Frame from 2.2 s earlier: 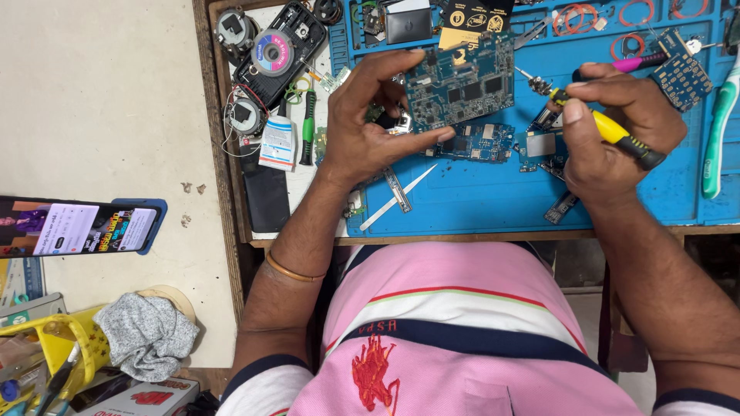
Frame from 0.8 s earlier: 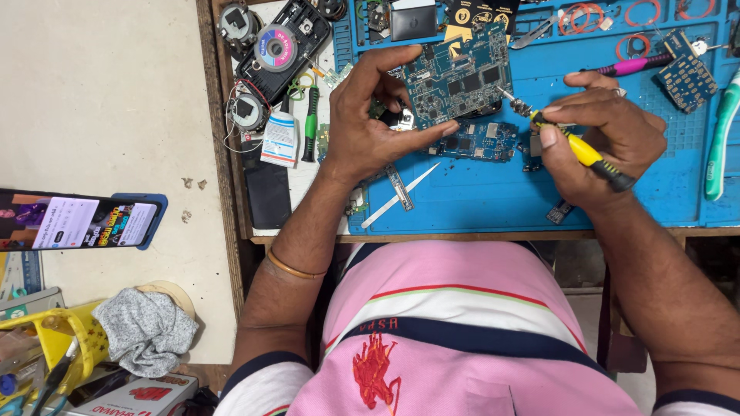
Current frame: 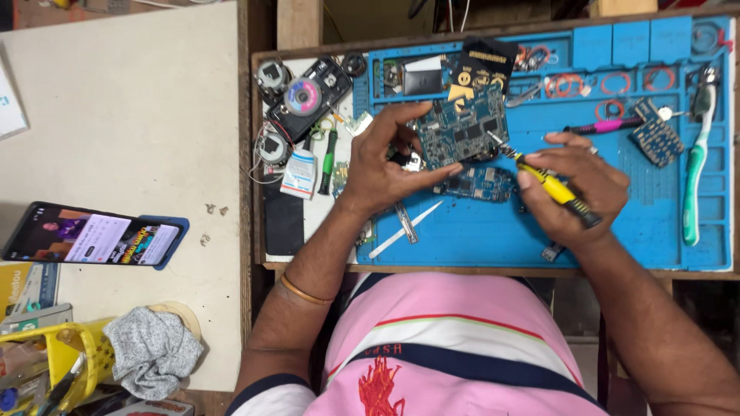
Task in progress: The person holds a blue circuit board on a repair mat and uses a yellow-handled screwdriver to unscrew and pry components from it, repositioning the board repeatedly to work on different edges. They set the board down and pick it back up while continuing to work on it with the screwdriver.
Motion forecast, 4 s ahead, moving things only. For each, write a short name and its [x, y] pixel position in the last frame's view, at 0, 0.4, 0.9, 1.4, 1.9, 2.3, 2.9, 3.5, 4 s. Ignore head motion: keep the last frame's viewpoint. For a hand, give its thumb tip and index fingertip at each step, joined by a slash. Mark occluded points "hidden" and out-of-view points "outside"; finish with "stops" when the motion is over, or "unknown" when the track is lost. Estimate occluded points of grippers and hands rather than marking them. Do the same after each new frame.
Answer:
large blue circuit board with black chips: [461, 129] [463, 133] [463, 131] [468, 126] [473, 124] [476, 127] [477, 128] stops
left hand: [453, 172]/[427, 105] [458, 174]/[432, 111] [460, 173]/[434, 108] [463, 167]/[437, 100] [466, 166]/[443, 100] [469, 170]/[450, 103] [472, 170]/[454, 104] stops
right hand: [526, 168]/[535, 157] [517, 181]/[525, 169] [517, 184]/[522, 170] [523, 181]/[526, 169] [527, 175]/[531, 164] [525, 174]/[529, 161] [525, 178]/[527, 167] [513, 184]/[512, 172] [514, 185]/[512, 173]

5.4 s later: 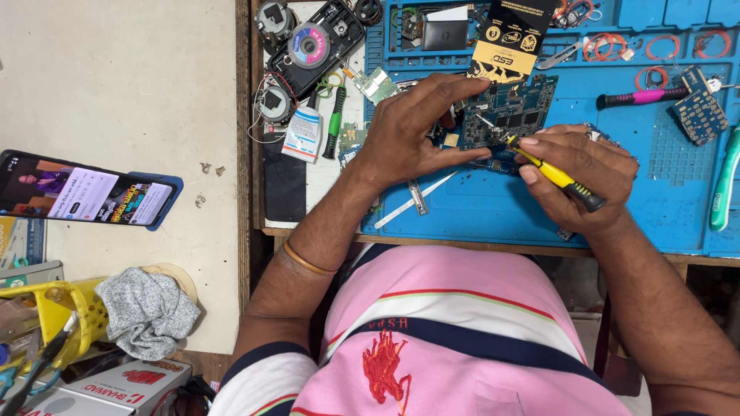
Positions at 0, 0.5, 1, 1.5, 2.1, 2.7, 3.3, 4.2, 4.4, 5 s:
large blue circuit board with black chips: [508, 113] [500, 103] [502, 105] [499, 100] [499, 98] [497, 98] [485, 80] [486, 80] [490, 86] [492, 82]
yellow-handled screwdriver: [548, 170] [581, 156] [567, 162] [602, 139] [606, 136] [611, 143] [610, 151] [585, 163] [581, 163] [631, 139]
left hand: [487, 158]/[484, 80] [484, 153]/[477, 74] [484, 156]/[476, 73] [483, 151]/[471, 68] [482, 150]/[469, 64] [479, 148]/[467, 65] [474, 132]/[453, 52] [474, 135]/[450, 54] [476, 137]/[458, 55] [478, 137]/[457, 53]
right hand: [523, 164]/[528, 143] [556, 148]/[555, 130] [540, 151]/[543, 130] [576, 128]/[581, 109] [578, 124]/[585, 102] [589, 128]/[591, 110] [584, 134]/[585, 118] [562, 150]/[565, 136] [556, 149]/[556, 133] [605, 126]/[601, 112]

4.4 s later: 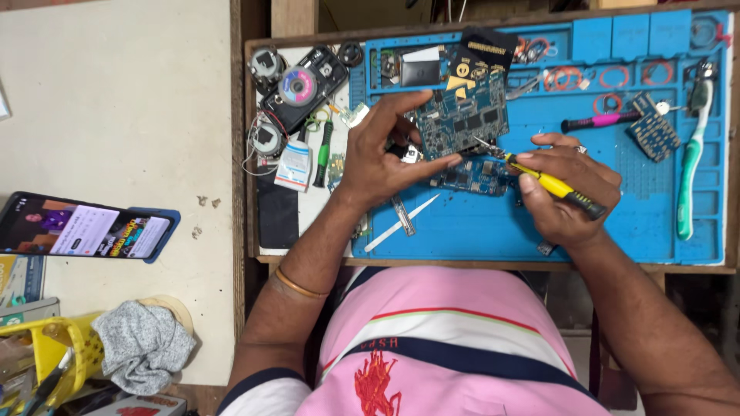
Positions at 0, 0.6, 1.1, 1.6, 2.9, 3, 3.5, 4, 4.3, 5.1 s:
large blue circuit board with black chips: [461, 119] [463, 116] [495, 154] [510, 146] [505, 147] [501, 147] [506, 152] [497, 151] [496, 152] [495, 166]
yellow-handled screwdriver: [549, 184] [590, 160] [555, 165] hidden hidden hidden [568, 171] [560, 150] [560, 154] [555, 160]
left hand: [454, 164]/[429, 93] [455, 164]/[428, 92] [469, 198]/[463, 122] [484, 196]/[473, 111] [482, 195]/[462, 115] [478, 196]/[455, 117] [471, 196]/[456, 117] [469, 191]/[455, 114] [470, 191]/[458, 116] [468, 209]/[462, 131]
right hand: [526, 172]/[524, 157] [567, 149]/[562, 138] [531, 157]/[532, 169] [564, 144]/[529, 140] [546, 158]/[533, 132] [536, 177]/[523, 134] [519, 198]/[521, 138] [506, 196]/[550, 124] [499, 201]/[544, 129] [488, 208]/[531, 135]

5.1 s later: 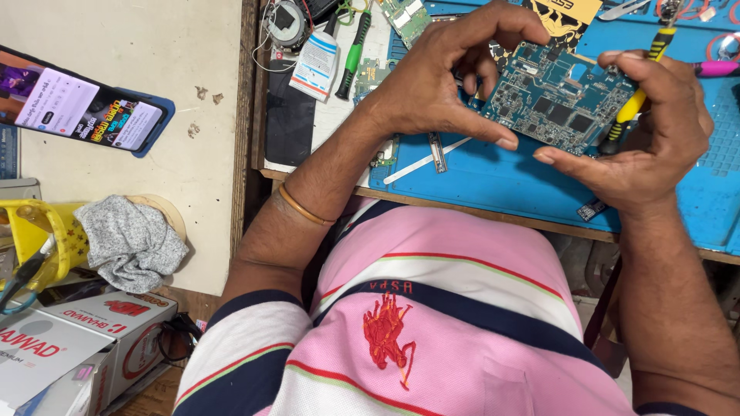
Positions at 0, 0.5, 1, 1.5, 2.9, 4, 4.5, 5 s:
large blue circuit board with black chips: [557, 99] [548, 104] [537, 102] [544, 103] [527, 92] [511, 2] [511, 28] [521, 92]
yellow-handled screwdriver: [636, 102] [633, 108] [621, 112] [630, 110] [602, 89] [576, 82] outside [655, 117]
narrow blue circuit board with small chips: hidden hidden hidden hidden [540, 120] [513, 110] [547, 126] [547, 126]
left hand: [509, 148]/[533, 44] [499, 149]/[550, 40] [504, 144]/[553, 42] [502, 143]/[551, 42] [519, 73]/[508, 73] [459, 0]/outside [476, 21]/[464, 6] [502, 70]/[515, 40]
right hand: [530, 151]/[617, 63] [541, 152]/[618, 70] [544, 145]/[587, 68] [543, 146]/[614, 64] [581, 101]/[577, 112] [531, 126]/[555, 103] [711, 72]/[700, 52] [598, 185]/[633, 128]

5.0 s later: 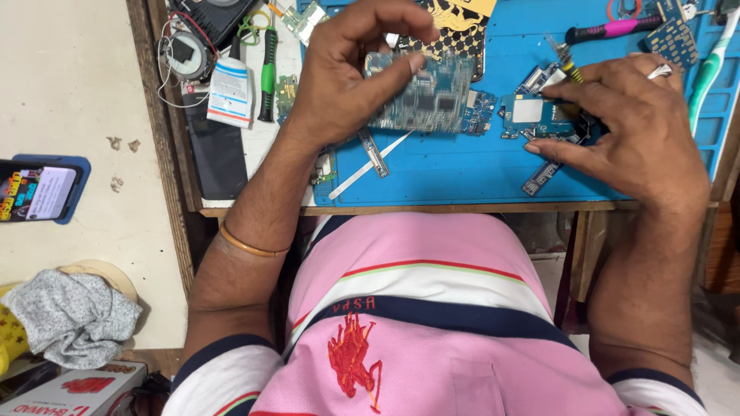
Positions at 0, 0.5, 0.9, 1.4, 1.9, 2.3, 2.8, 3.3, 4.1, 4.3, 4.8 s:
large blue circuit board with black chips: [419, 92] [424, 127] stops
yellow-handled screwdriver: [575, 79] [593, 80] [530, 89] [520, 120] [525, 128] [530, 124] [532, 121] [540, 96] stops
small blue circuit board with silver shield and orange patch: [540, 116] [566, 104] [499, 120] [481, 93] [486, 98] [488, 100] [487, 97] [482, 100] [476, 107] [478, 113] [492, 90]
left hand: [417, 61]/[421, 30] [459, 118]/[462, 54] [478, 149]/[486, 77] [447, 81]/[452, 29] [455, 101]/[464, 24] [460, 130]/[469, 46] [461, 139]/[457, 60] [459, 139]/[447, 66] [447, 143]/[448, 66] [451, 135]/[452, 81] [444, 86]/[439, 95]
right hand: [538, 153]/[557, 93] [585, 121]/[570, 77] [532, 104]/[516, 106] [501, 125]/[497, 122] [528, 116]/[517, 142] [537, 107]/[521, 132] [538, 108]/[518, 118] [517, 125]/[521, 88] [493, 145]/[526, 82] [502, 140]/[526, 106] [514, 119]/[525, 92]

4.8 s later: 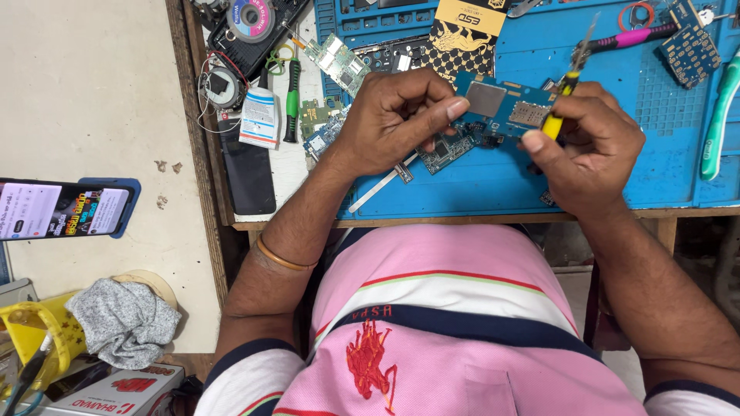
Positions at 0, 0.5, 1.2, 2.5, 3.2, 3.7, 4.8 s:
yellow-handled screwdriver: [557, 113] [562, 115] [564, 118] [573, 104] [571, 107] [566, 113] [527, 114]
small blue circuit board with silver shield and orange patch: [504, 106] [504, 117] [508, 115] [511, 113] [505, 122] [503, 122] [413, 47]
left hand: [457, 104]/[453, 113] [456, 103]/[455, 116] [457, 107]/[457, 115] [468, 154]/[473, 70] [464, 160]/[471, 83] [465, 157]/[474, 84] [379, 34]/outside
right hand: [528, 132]/[539, 106] [499, 157]/[539, 97] [503, 161]/[546, 100] [513, 154]/[554, 90] [508, 169]/[548, 98] [501, 168]/[544, 103] [494, 156]/[530, 82]

